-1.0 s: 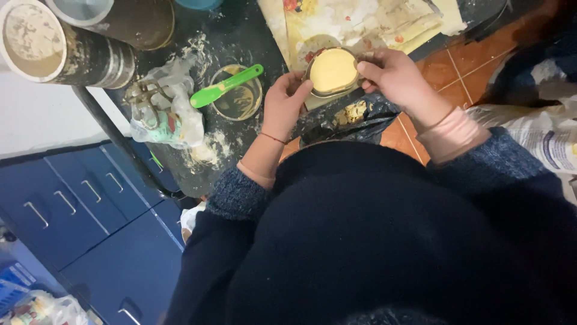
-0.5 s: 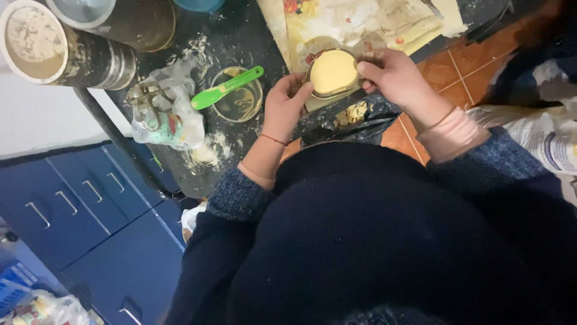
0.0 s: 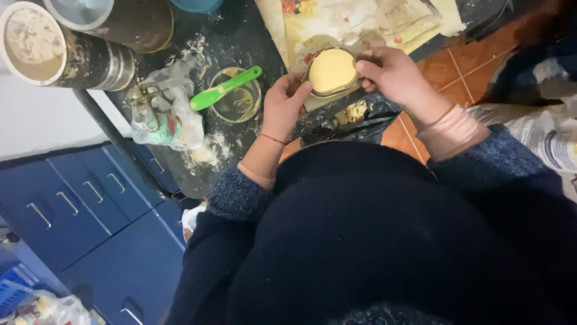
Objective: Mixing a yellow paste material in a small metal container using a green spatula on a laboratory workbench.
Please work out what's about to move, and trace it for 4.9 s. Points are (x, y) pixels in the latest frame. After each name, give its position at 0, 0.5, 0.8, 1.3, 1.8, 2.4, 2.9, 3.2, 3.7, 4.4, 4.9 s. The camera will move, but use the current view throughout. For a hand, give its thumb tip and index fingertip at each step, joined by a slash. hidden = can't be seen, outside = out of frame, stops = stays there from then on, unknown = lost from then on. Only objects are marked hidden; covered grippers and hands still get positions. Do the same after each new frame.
round metal container of yellow paste: (332, 72) (332, 75) (331, 73) (331, 73) (331, 72) (332, 73) (332, 74) (332, 73) (332, 73) (326, 76) (299, 91)
left hand: (309, 85)/(307, 78) (309, 86)/(306, 79) (307, 82)/(306, 76) (307, 81)/(305, 75) (307, 82)/(305, 76) (307, 82)/(306, 76) (308, 83)/(306, 77) (308, 84)/(306, 77) (307, 83)/(306, 77) (301, 101)/(290, 86) (253, 113)/(231, 91)
right hand: (357, 63)/(356, 64) (357, 64)/(355, 63) (357, 64)/(355, 66) (356, 64)/(355, 66) (356, 65)/(355, 66) (357, 64)/(356, 65) (356, 63)/(354, 64) (357, 63)/(355, 65) (356, 64)/(354, 65) (343, 53)/(353, 54) (293, 63)/(309, 63)

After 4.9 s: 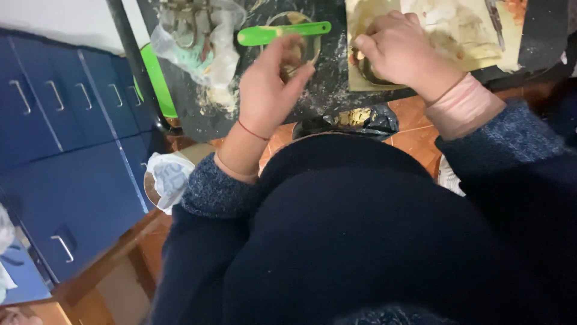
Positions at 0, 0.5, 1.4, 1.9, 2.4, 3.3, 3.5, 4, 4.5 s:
round metal container of yellow paste: (380, 60) (366, 74) stops
left hand: (310, 70)/(297, 38) (297, 72)/(285, 10) unknown
right hand: (361, 36)/(372, 44) (310, 70)/(289, 54) (351, 65)/(332, 57) (393, 94)/(383, 86) (335, 63)/(321, 45) (330, 80)/(313, 49) (316, 71)/(294, 27) (315, 72)/(285, 41) (383, 68)/(382, 44)

